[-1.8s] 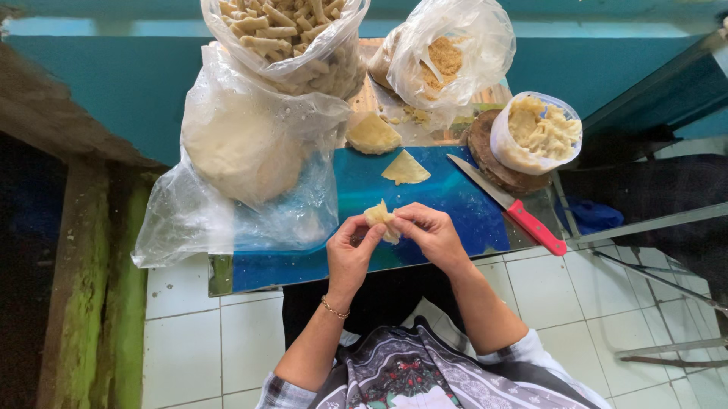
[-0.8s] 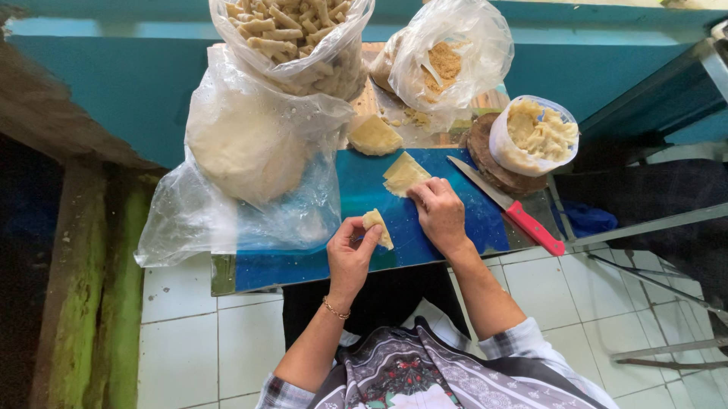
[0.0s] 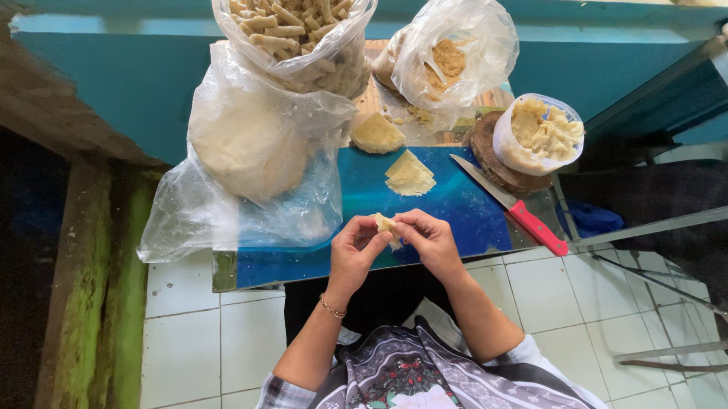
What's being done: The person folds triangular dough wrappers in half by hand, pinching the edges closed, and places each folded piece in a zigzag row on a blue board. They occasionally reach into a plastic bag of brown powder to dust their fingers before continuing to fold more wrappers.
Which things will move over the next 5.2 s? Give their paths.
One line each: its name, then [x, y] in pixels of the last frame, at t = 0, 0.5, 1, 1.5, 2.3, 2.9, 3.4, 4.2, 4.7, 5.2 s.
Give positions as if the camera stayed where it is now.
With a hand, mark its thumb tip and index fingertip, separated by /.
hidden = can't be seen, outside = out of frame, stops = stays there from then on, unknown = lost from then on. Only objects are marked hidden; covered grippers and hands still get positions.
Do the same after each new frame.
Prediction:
triangular dough wrapper: [386, 227] [375, 229] [376, 228] [382, 227] [389, 229] [376, 232] [386, 235] [387, 238] [412, 235] [421, 229]
triangular dough wrapper: hidden hidden hidden hidden hidden [425, 200] [410, 216] [406, 212] [414, 212] [414, 212]
triangular dough wrapper: hidden [407, 214] [407, 195] [413, 196] stops
left hand: [387, 235]/[382, 225] [367, 232]/[367, 223] [374, 233]/[371, 224] [384, 232]/[381, 229] [388, 237]/[383, 235] [365, 234]/[364, 234] [375, 238]/[372, 236] [377, 241]/[374, 240] [399, 239]/[391, 243] [401, 241]/[404, 233]
right hand: [398, 227]/[393, 223] [424, 207]/[417, 206] [411, 209]/[411, 199] [396, 236]/[400, 224] [399, 240]/[393, 236] [435, 210]/[432, 202] [429, 220]/[428, 208] [413, 202]/[424, 184] [419, 231]/[417, 217] [431, 210]/[427, 195]

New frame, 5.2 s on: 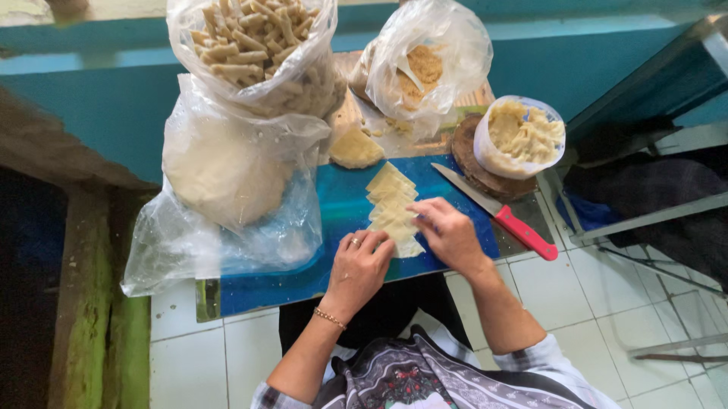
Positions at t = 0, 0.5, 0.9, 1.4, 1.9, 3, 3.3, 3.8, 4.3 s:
left hand: [387, 256]/[389, 248] [391, 256]/[388, 248] [389, 255]/[387, 249] [388, 253]/[387, 247] [385, 256]/[386, 251] [381, 206]/[381, 185] stops
right hand: [415, 222]/[410, 206] [513, 178]/[518, 157] [505, 173]/[507, 158] [475, 183]/[477, 164] [423, 205]/[386, 204] [420, 168]/[383, 162] [418, 155]/[399, 141] [425, 184]/[407, 166] [415, 163]/[402, 146]

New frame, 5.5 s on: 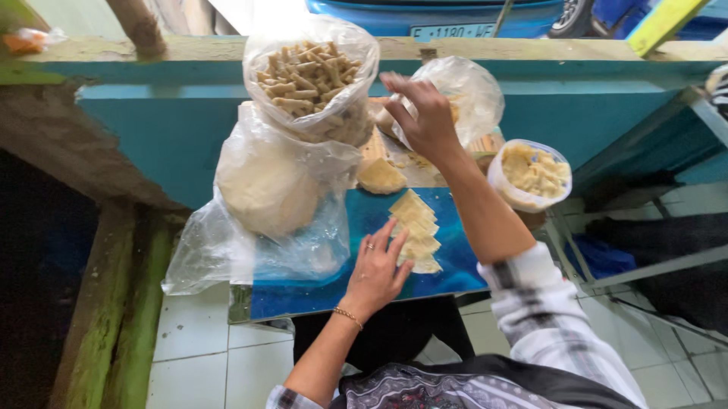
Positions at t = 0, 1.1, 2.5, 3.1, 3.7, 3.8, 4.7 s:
small white plastic spoon: hidden hidden [431, 249] [443, 230] [443, 121] stops
left hand: [410, 264]/[405, 231] [407, 266]/[406, 249] [404, 269]/[414, 254] [391, 262]/[393, 250] [401, 264]/[391, 255] stops
right hand: [389, 104]/[390, 85] [433, 105]/[439, 105] [444, 253]/[442, 246] [456, 227]/[451, 228] [447, 185]/[445, 185] [443, 244]/[446, 242] [431, 267]/[438, 257]

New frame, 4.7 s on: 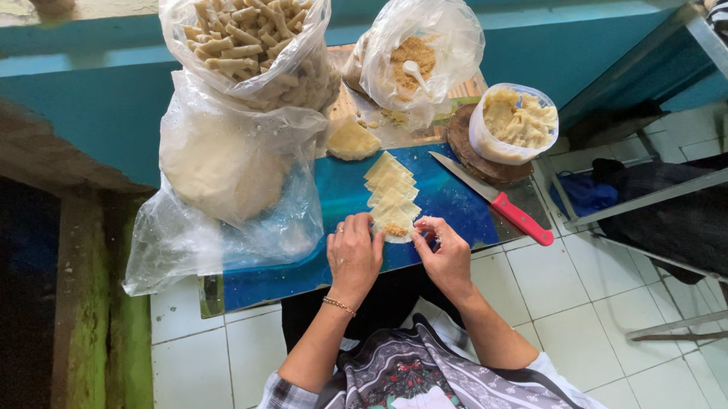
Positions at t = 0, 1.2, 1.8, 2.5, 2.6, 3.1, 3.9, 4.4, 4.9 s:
triangular dough wrapper: [396, 232] [392, 231] [402, 245] [402, 241] stops
left hand: [382, 233]/[371, 224] [377, 222]/[377, 220] [376, 228]/[378, 217] [394, 245]/[391, 244] [402, 263]/[399, 256] [400, 249]/[394, 247] [399, 246]/[395, 246] [405, 255]/[402, 252] [397, 247]/[397, 243]
right hand: [414, 234]/[420, 222] [401, 245]/[393, 229] [407, 259]/[403, 254] [405, 256]/[405, 249] [408, 252]/[410, 248] [406, 253]/[410, 248] [411, 246]/[415, 242] [412, 248]/[416, 246] [417, 243]/[413, 235]

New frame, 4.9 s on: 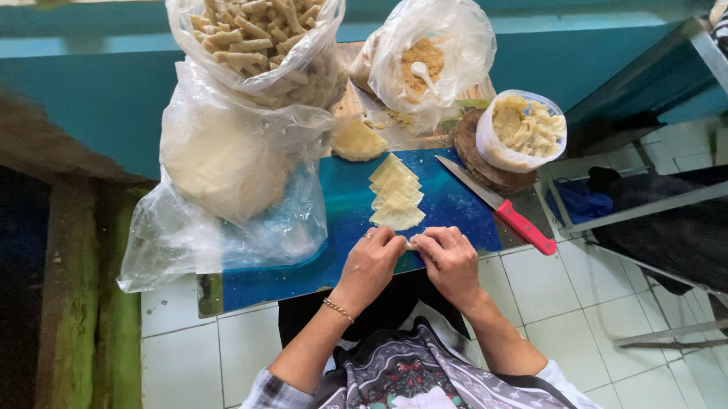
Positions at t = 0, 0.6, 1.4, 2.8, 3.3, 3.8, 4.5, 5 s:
triangular dough wrapper: [409, 244] outside hidden hidden hidden hidden hidden hidden
small white plastic spoon: [423, 75] hidden hidden [407, 204] [412, 192] [429, 61] [424, 68] [424, 68]
left hand: [400, 250]/[399, 247] [375, 229]/[373, 227] [378, 229]/[375, 228] [388, 226]/[397, 212] [374, 227]/[375, 218] [378, 224]/[366, 218] [394, 225]/[388, 215] [388, 227]/[384, 226]
right hand: [420, 248]/[416, 240] [363, 1]/outside [432, 66]/[430, 66] [430, 212]/[418, 199] [437, 197]/[426, 185] [435, 77]/[435, 62] [413, 212]/[419, 204] [396, 231]/[396, 216]

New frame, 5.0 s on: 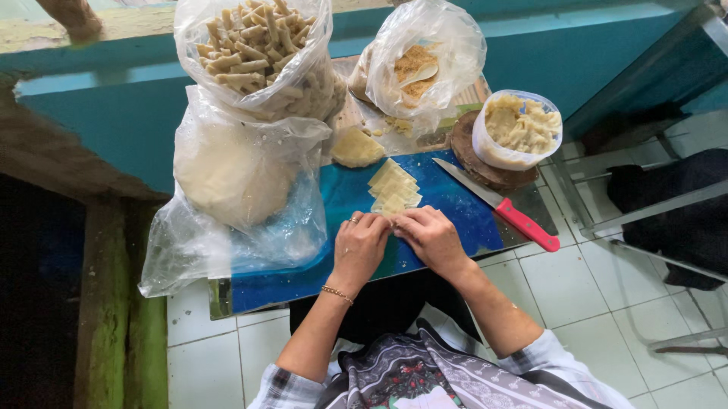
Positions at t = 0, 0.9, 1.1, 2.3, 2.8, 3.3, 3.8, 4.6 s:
triangular dough wrapper: [391, 219] [403, 238] [409, 240] [415, 240] [414, 237] [402, 163] hidden hidden
left hand: [389, 230]/[385, 229] [404, 258]/[400, 256] [401, 249]/[397, 247] [412, 249]/[409, 248] [405, 244]/[407, 241] [383, 223]/[383, 221] [379, 212]/[374, 207] [371, 217]/[373, 212]
right hand: [397, 233]/[397, 219] [408, 252]/[409, 245] [417, 253]/[413, 245] [422, 242]/[426, 238] [423, 247]/[417, 232] [408, 176]/[401, 163] [417, 53]/[413, 46] [425, 54]/[426, 48]

